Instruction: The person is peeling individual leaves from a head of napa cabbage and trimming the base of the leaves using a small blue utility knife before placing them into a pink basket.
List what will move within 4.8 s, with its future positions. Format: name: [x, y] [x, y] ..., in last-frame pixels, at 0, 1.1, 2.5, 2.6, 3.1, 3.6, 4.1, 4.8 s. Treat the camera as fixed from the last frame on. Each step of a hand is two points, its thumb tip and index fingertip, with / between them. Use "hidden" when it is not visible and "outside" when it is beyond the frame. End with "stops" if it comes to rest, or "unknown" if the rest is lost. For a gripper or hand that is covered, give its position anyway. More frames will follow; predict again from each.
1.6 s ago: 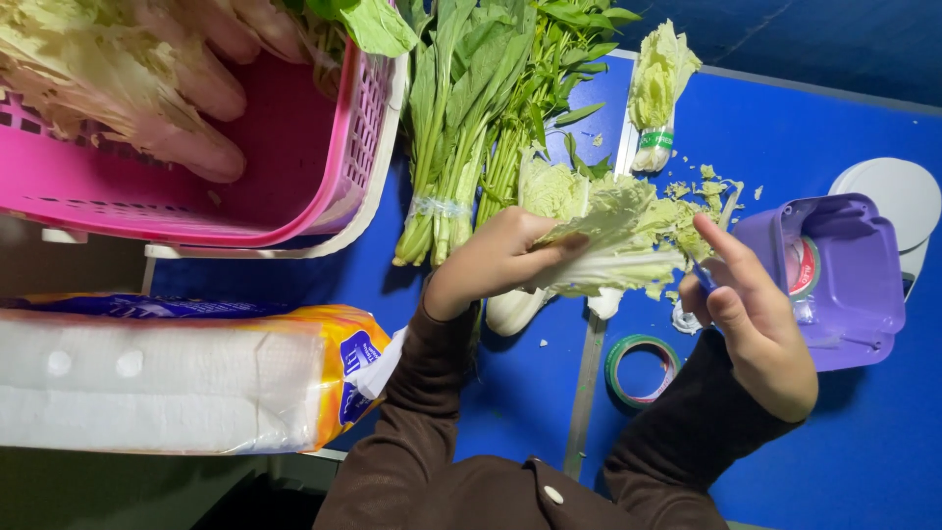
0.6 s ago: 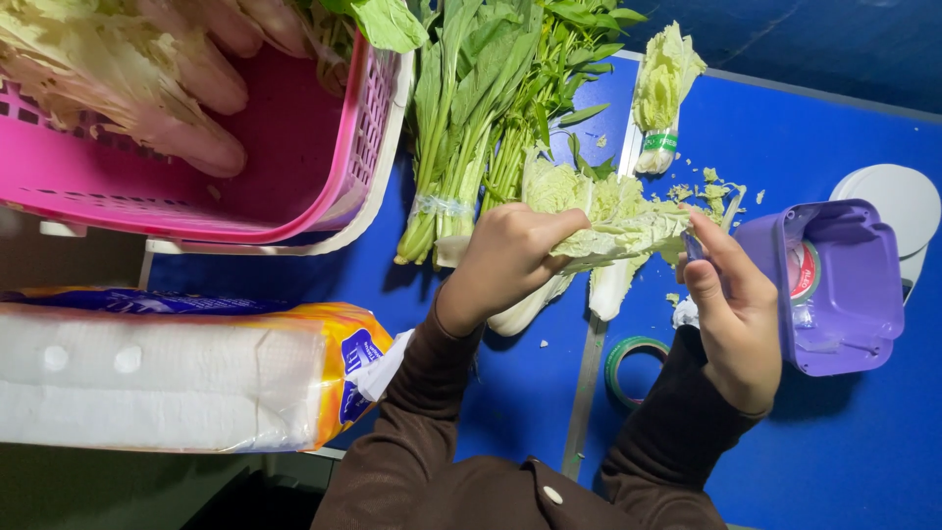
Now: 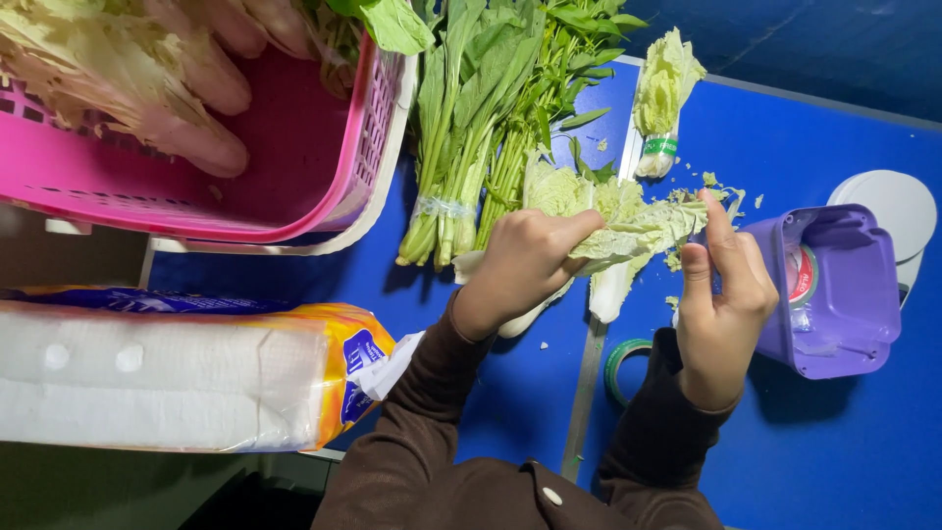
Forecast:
trimmed napa cabbage leaf: [615, 238] [587, 199] [575, 195] [575, 195] [581, 196] [580, 188] [586, 186] [608, 186]
blue utility knife: hidden [767, 233] [624, 270] [623, 270] [629, 264] [685, 248] [739, 232] [751, 229]
left hand: [570, 251]/[593, 232] [566, 206]/[546, 235] [577, 196]/[580, 163] [577, 195]/[577, 158] [573, 189]/[579, 160] [612, 228]/[593, 183] [611, 227]/[605, 199] [613, 242]/[606, 203]
right hand: [691, 241]/[710, 196] [775, 251]/[773, 234] [635, 285]/[635, 207] [629, 287]/[631, 207] [637, 272]/[624, 220] [663, 240]/[684, 187] [735, 237]/[782, 195] [748, 240]/[762, 203]

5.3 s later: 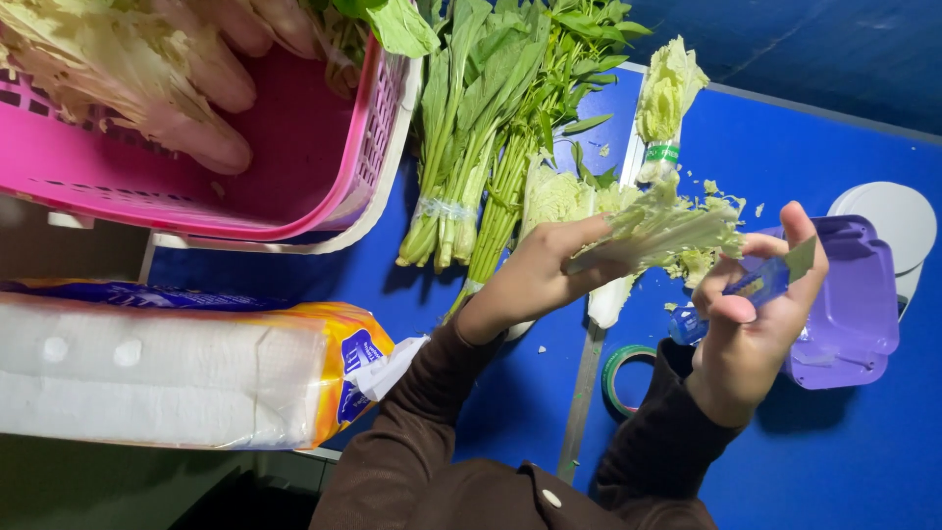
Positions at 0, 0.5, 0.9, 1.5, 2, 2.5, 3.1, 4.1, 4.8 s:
trimmed napa cabbage leaf: [648, 236] [711, 245] [745, 240] [679, 192] [676, 181] [664, 190] [664, 175] [667, 177] [676, 181]
blue utility knife: [754, 287] [783, 279] [795, 280] [727, 278] [750, 316] [713, 328] [737, 334] [714, 313] [685, 293]
crumpled white tissue: [709, 321] [709, 321] [709, 321] [709, 321] [709, 321] [673, 320] hidden hidden hidden
left hand: [626, 268]/[619, 257] [638, 297]/[666, 231] [630, 310]/[675, 243] [631, 288]/[646, 200] [621, 288]/[637, 194] [607, 297]/[625, 203] [608, 296]/[624, 193] [619, 291]/[635, 197] [631, 303]/[648, 198]
right hand: [736, 314]/[788, 214] [758, 243]/[826, 206] [831, 244]/[866, 220] [699, 272]/[718, 230] [729, 313]/[748, 286] [707, 326]/[717, 312] [682, 295]/[676, 309] [681, 246]/[675, 243] [644, 241]/[639, 257]

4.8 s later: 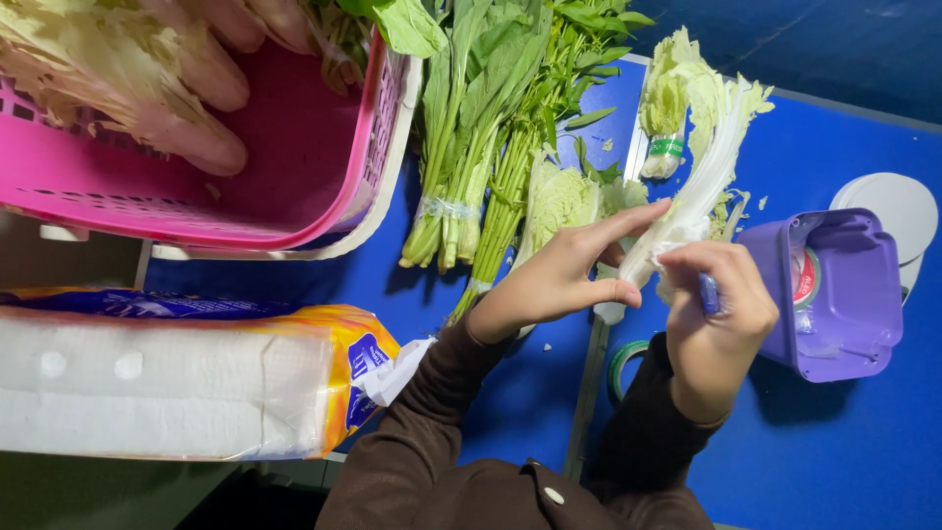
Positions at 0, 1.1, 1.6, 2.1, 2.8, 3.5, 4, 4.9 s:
trimmed napa cabbage leaf: [702, 180] [701, 176] [704, 178] [708, 173] [697, 168] [711, 167] [725, 164] [714, 206]
blue utility knife: [709, 293] [725, 299] [740, 293] [689, 291] [738, 275] [720, 273] [786, 274] [814, 272]
crumpled white tissue: [677, 243] [695, 250] [693, 252] [658, 259] [691, 255] [663, 269] [725, 251] [759, 273]
left hand: [656, 305]/[671, 196] [642, 292]/[665, 197] [643, 295]/[665, 203] [651, 295]/[664, 192] [635, 285]/[656, 196] [634, 282]/[659, 196] [614, 255]/[650, 193] [571, 242]/[632, 207]
right hand: [666, 240]/[662, 257] [699, 259]/[683, 263] [709, 250]/[692, 248] [661, 247]/[647, 255] [719, 235]/[702, 235] [693, 237]/[679, 239] [767, 236]/[751, 238] [796, 261]/[789, 243]

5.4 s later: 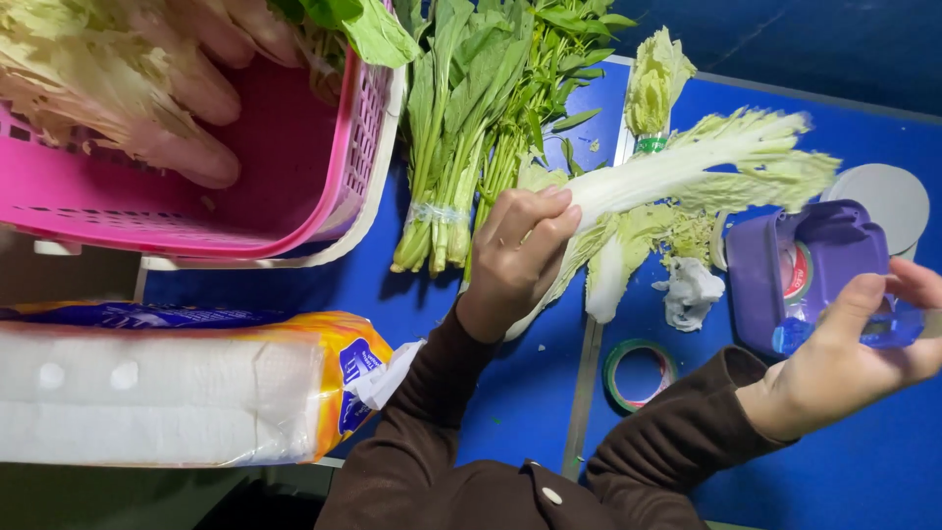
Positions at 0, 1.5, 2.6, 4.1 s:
trimmed napa cabbage leaf: [684, 166] [640, 249] [664, 127] [556, 259]
blue utility knife: [839, 331] [705, 260] [682, 266] [629, 338]
loose napa cabbage leaf: [614, 265] [614, 265] [614, 265] [634, 302]
left hand: [566, 219]/[575, 210] [605, 233]/[623, 215] [648, 244]/[639, 211] [568, 339]/[548, 282]
right hand: [871, 270]/[892, 266] [672, 230]/[671, 235] [660, 258]/[683, 231] [609, 338]/[656, 298]

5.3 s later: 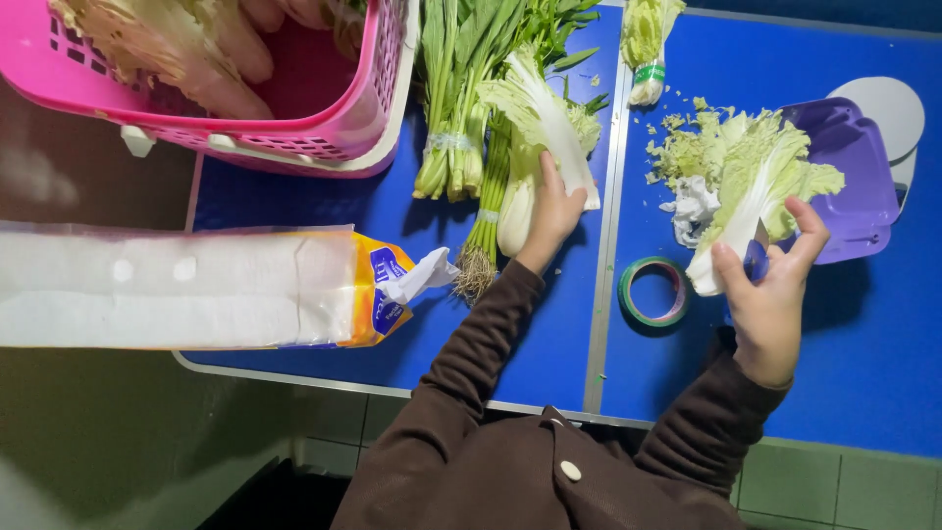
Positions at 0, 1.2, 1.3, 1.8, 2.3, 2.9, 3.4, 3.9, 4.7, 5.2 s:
blue utility knife: [757, 262] [646, 216] [647, 219] [657, 232] [689, 235] [692, 245] [684, 235] [616, 237] [568, 248] [579, 239]
loose napa cabbage leaf: [758, 191] [622, 157] [623, 157] [654, 153] [626, 179] stops
small napa cabbage head: [524, 191] [524, 191] [524, 191] [524, 191] [524, 191] [524, 191] [550, 161] [549, 156] stops
left hand: [581, 189]/[549, 148] [627, 198]/[624, 186] [628, 195]/[623, 184] [630, 223]/[615, 206] [620, 217]/[607, 190] [614, 211]/[608, 162] [556, 231]/[514, 182] [528, 208]/[523, 188] [515, 210]/[502, 182] [531, 219]/[529, 205]
right hand: [722, 246]/[782, 205] [621, 207]/[655, 169] [619, 210]/[657, 169] [616, 217]/[658, 189] [662, 224]/[727, 178] [663, 244]/[713, 196] [664, 236]/[695, 192] [587, 237]/[604, 210] [539, 241]/[571, 191] [548, 232]/[566, 196]

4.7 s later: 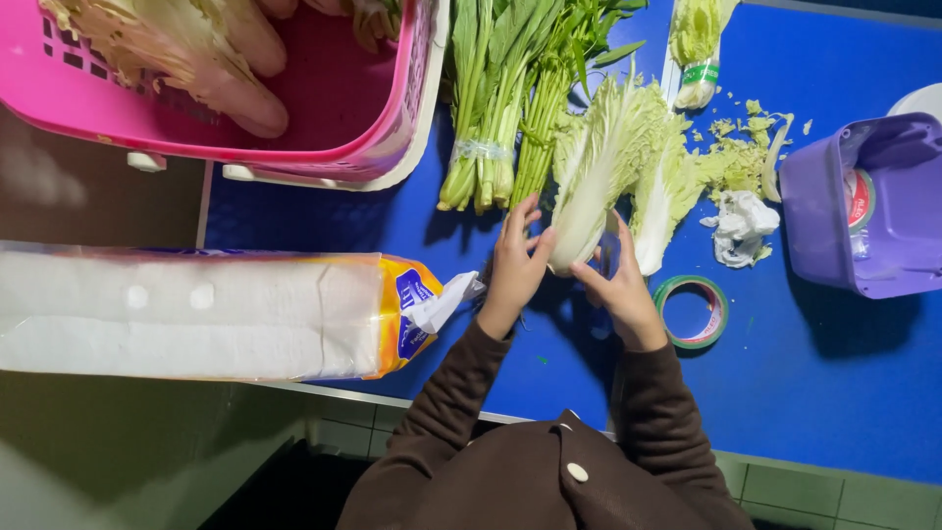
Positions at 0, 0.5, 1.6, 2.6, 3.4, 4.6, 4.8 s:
blue utility knife: [605, 272] [618, 265] [608, 244] [617, 250] [597, 237] [621, 258] [620, 259]
small napa cabbage head: [596, 174] [595, 175] [585, 167] [583, 166] [581, 161] [571, 158] [581, 154]
left hand: [550, 230]/[536, 198] [564, 234]/[560, 215] [568, 239]/[554, 217] [566, 250]/[554, 213] [574, 250]/[551, 196] [558, 248]/[561, 196] [578, 253]/[570, 209]
right hand: [574, 264]/[611, 210] [585, 258]/[605, 215] [573, 244]/[607, 203] [580, 242]/[601, 214] [578, 238]/[619, 196] [580, 251]/[647, 205] [584, 249]/[626, 207]

